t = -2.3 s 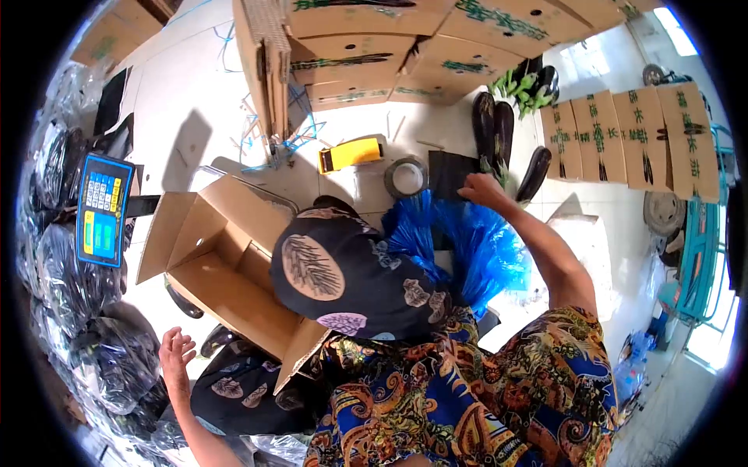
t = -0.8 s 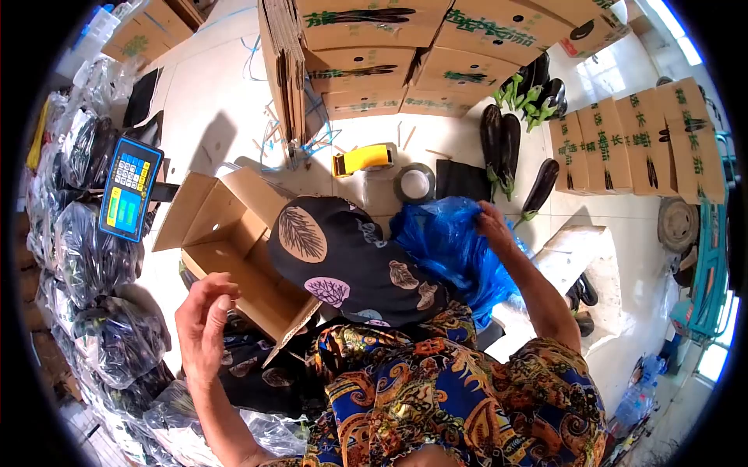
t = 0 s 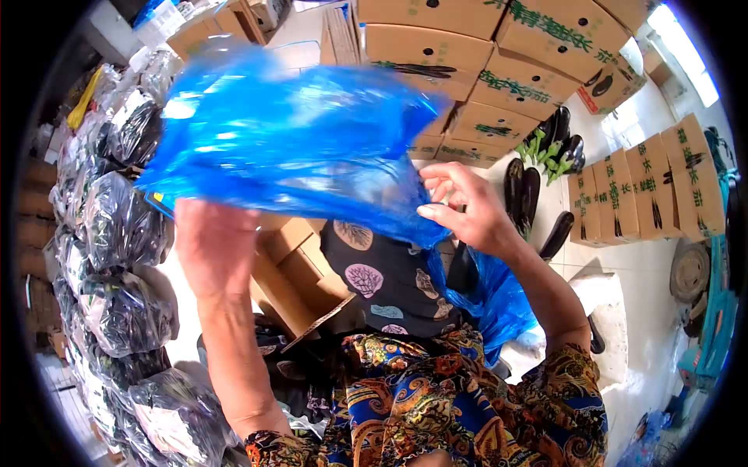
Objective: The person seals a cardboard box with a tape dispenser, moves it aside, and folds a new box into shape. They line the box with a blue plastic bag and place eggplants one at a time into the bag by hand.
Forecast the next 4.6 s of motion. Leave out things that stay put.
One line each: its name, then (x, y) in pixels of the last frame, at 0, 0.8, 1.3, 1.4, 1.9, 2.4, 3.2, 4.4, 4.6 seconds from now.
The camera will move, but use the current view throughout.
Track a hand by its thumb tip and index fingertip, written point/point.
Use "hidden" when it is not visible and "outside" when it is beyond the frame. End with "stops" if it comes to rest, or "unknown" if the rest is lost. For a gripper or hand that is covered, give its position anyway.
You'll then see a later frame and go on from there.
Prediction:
blue plastic bag: (298, 146) (199, 238) (217, 261) (200, 257) (283, 270) (430, 285) (372, 284) (241, 228) (241, 236)
left hand: (193, 200)/(202, 163) (136, 280)/(138, 249) (162, 270)/(165, 256) (149, 272)/(152, 259) (231, 325)/(233, 291) (402, 366)/(413, 347) (281, 271)/(284, 268) (230, 236)/(239, 241) (225, 237)/(232, 242)
right hand: (427, 213)/(424, 174) (227, 258)/(222, 253) (315, 265)/(307, 257) (308, 278)/(299, 270) (369, 322)/(349, 318) (459, 258)/(432, 253) (450, 229)/(437, 227) (261, 248)/(265, 246) (261, 278)/(263, 271)

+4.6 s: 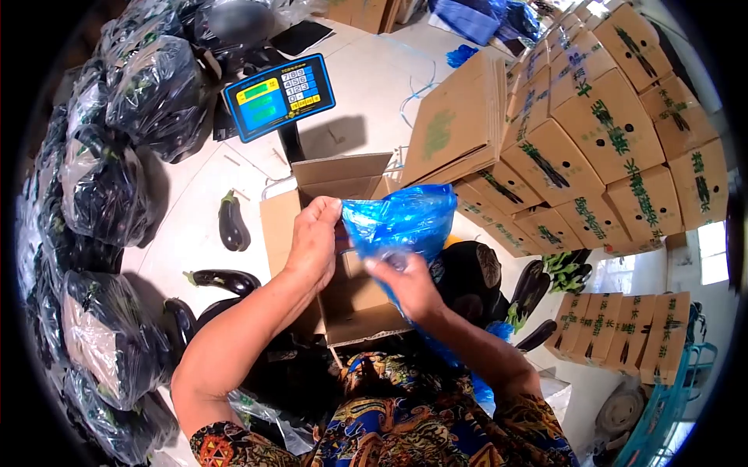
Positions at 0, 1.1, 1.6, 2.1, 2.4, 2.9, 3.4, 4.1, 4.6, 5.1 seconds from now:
blue plastic bag: (403, 225) (365, 257) (310, 295) (344, 253) (346, 228) (354, 223) (353, 211) (356, 215) (368, 210) (372, 214)
left hand: (338, 201)/(344, 212) (279, 237)/(296, 232) (217, 251)/(218, 249) (246, 197)/(248, 211) (228, 163)/(233, 175) (252, 206)/(249, 217) (231, 193)/(235, 196) (224, 218)/(224, 211) (325, 261)/(328, 258) (334, 258)/(344, 238)
right hand: (364, 268)/(365, 261) (354, 271)/(338, 267) (323, 304)/(320, 302) (441, 190)/(431, 202) (452, 144)/(441, 148) (437, 201)/(435, 203) (457, 171)/(453, 170) (456, 216)/(455, 216) (479, 214)/(479, 214) (411, 275)/(406, 245)

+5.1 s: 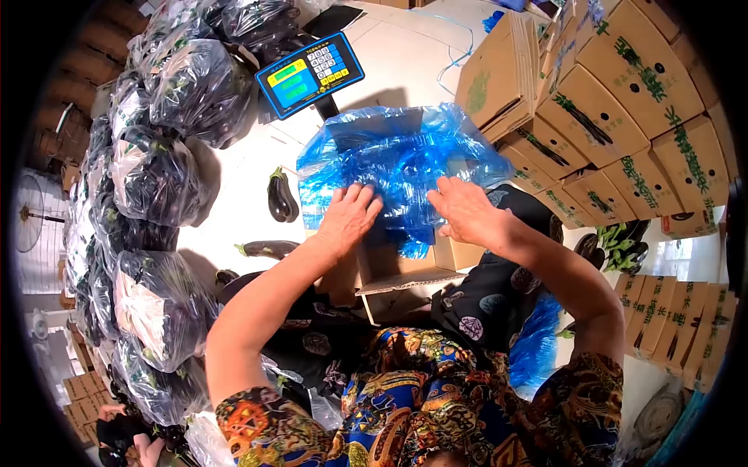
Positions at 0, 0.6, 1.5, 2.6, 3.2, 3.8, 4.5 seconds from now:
blue plastic bag: (400, 173) (397, 208) (390, 207) (401, 187) (432, 199) (433, 199) (387, 193)
short purple eggplant: (282, 196) (282, 196) (282, 196) (282, 196) (282, 196) (278, 217) (297, 191)
left hand: (366, 218)/(374, 198) (345, 317)/(339, 316) (344, 325)/(343, 312) (319, 241)/(324, 245) (287, 222)/(270, 220) (270, 224)/(283, 220) (282, 380)/(284, 379)
right hand: (442, 235)/(436, 203) (481, 274)/(470, 269) (489, 288)/(486, 281) (409, 239)/(406, 227) (418, 202)/(421, 198) (423, 199)/(422, 194) (366, 207)/(364, 200)

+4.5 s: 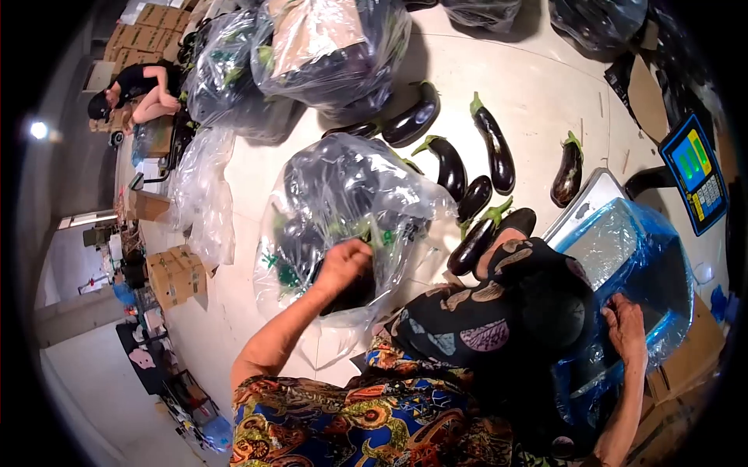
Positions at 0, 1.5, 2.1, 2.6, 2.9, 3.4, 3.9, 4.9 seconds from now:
large glossy eggplant: (351, 280) (655, 346) (660, 402) (665, 404) (656, 415) (635, 339) (606, 312) hidden
left hand: (367, 254)/(370, 255) (691, 238)/(694, 253) (683, 321)/(673, 303) (671, 324)/(721, 266) (632, 365)/(673, 353) (619, 323)/(605, 317) (578, 326)/(579, 288) (336, 271)/(329, 260)
right hand: (609, 311)/(613, 303) (653, 398)/(668, 316) (659, 395)/(649, 362) (672, 396)/(655, 366) (681, 380)/(660, 361) (642, 344)/(651, 334) (643, 353)/(649, 342) (613, 372)/(622, 353)

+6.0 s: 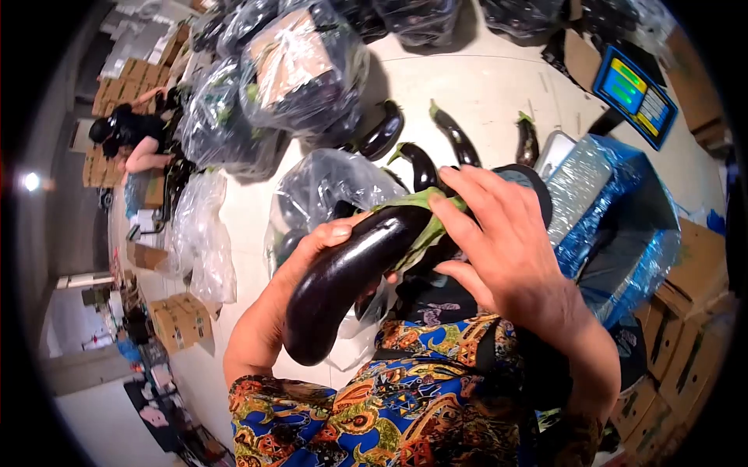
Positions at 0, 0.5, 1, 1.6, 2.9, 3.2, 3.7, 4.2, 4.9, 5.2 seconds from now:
long slender eggplant: (351, 269) (619, 291) (614, 425) (547, 460) hidden hidden hidden hidden hidden hidden
plump dark eggplant: hidden hidden hidden hidden (364, 278) (345, 281) (548, 191) (671, 298) (685, 287) (640, 257)
left hand: (344, 222)/(396, 222) (685, 214)/(656, 202) (672, 259)/(665, 243) (569, 107)/(565, 103) (377, 259)/(360, 250) (339, 263)/(335, 246) (404, 203)/(383, 125) (582, 299)/(606, 263) (703, 304)/(700, 227) (622, 166)/(617, 166)
right hand: (460, 265)/(444, 204) (633, 369)/(644, 325) outside/(569, 452) (530, 464)/(529, 454) (661, 364)/(664, 352) (614, 325)/(614, 316) (545, 332)/(546, 279) (648, 360)/(661, 284) (653, 338)/(684, 267) (644, 249)/(639, 247)

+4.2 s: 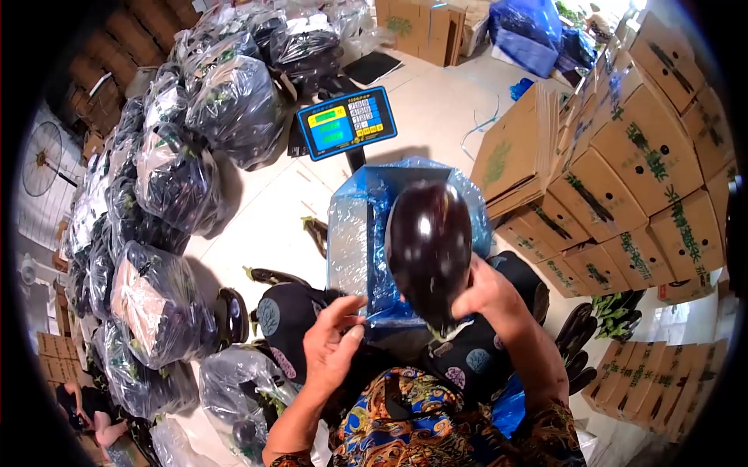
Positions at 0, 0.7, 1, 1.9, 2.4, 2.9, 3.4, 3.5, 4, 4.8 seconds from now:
plump dark eggplant: (429, 251) (408, 243) (426, 232) (430, 248) hidden hidden hidden hidden hidden (413, 230)
curved scarred eggplant: hidden hidden hidden hidden hidden (251, 388) (228, 401) (219, 396) (218, 378) (380, 271)
left hand: (364, 332)/(355, 296) (391, 254)/(377, 190) (302, 232)/(317, 226) (304, 320)/(307, 312) (276, 418)/(272, 411) (252, 383)/(227, 378) (233, 407)/(210, 395) (228, 416)/(205, 400) (166, 405)/(175, 359) (314, 235)/(333, 221)
right hand: (454, 312)/(408, 256) (415, 308)/(415, 219) (415, 229)/(420, 227) (405, 250)/(412, 246) (401, 223)/(400, 216) (359, 233)/(359, 232) (352, 253)/(353, 253) (340, 257)/(341, 257) (279, 292)/(274, 292) (405, 223)/(356, 245)

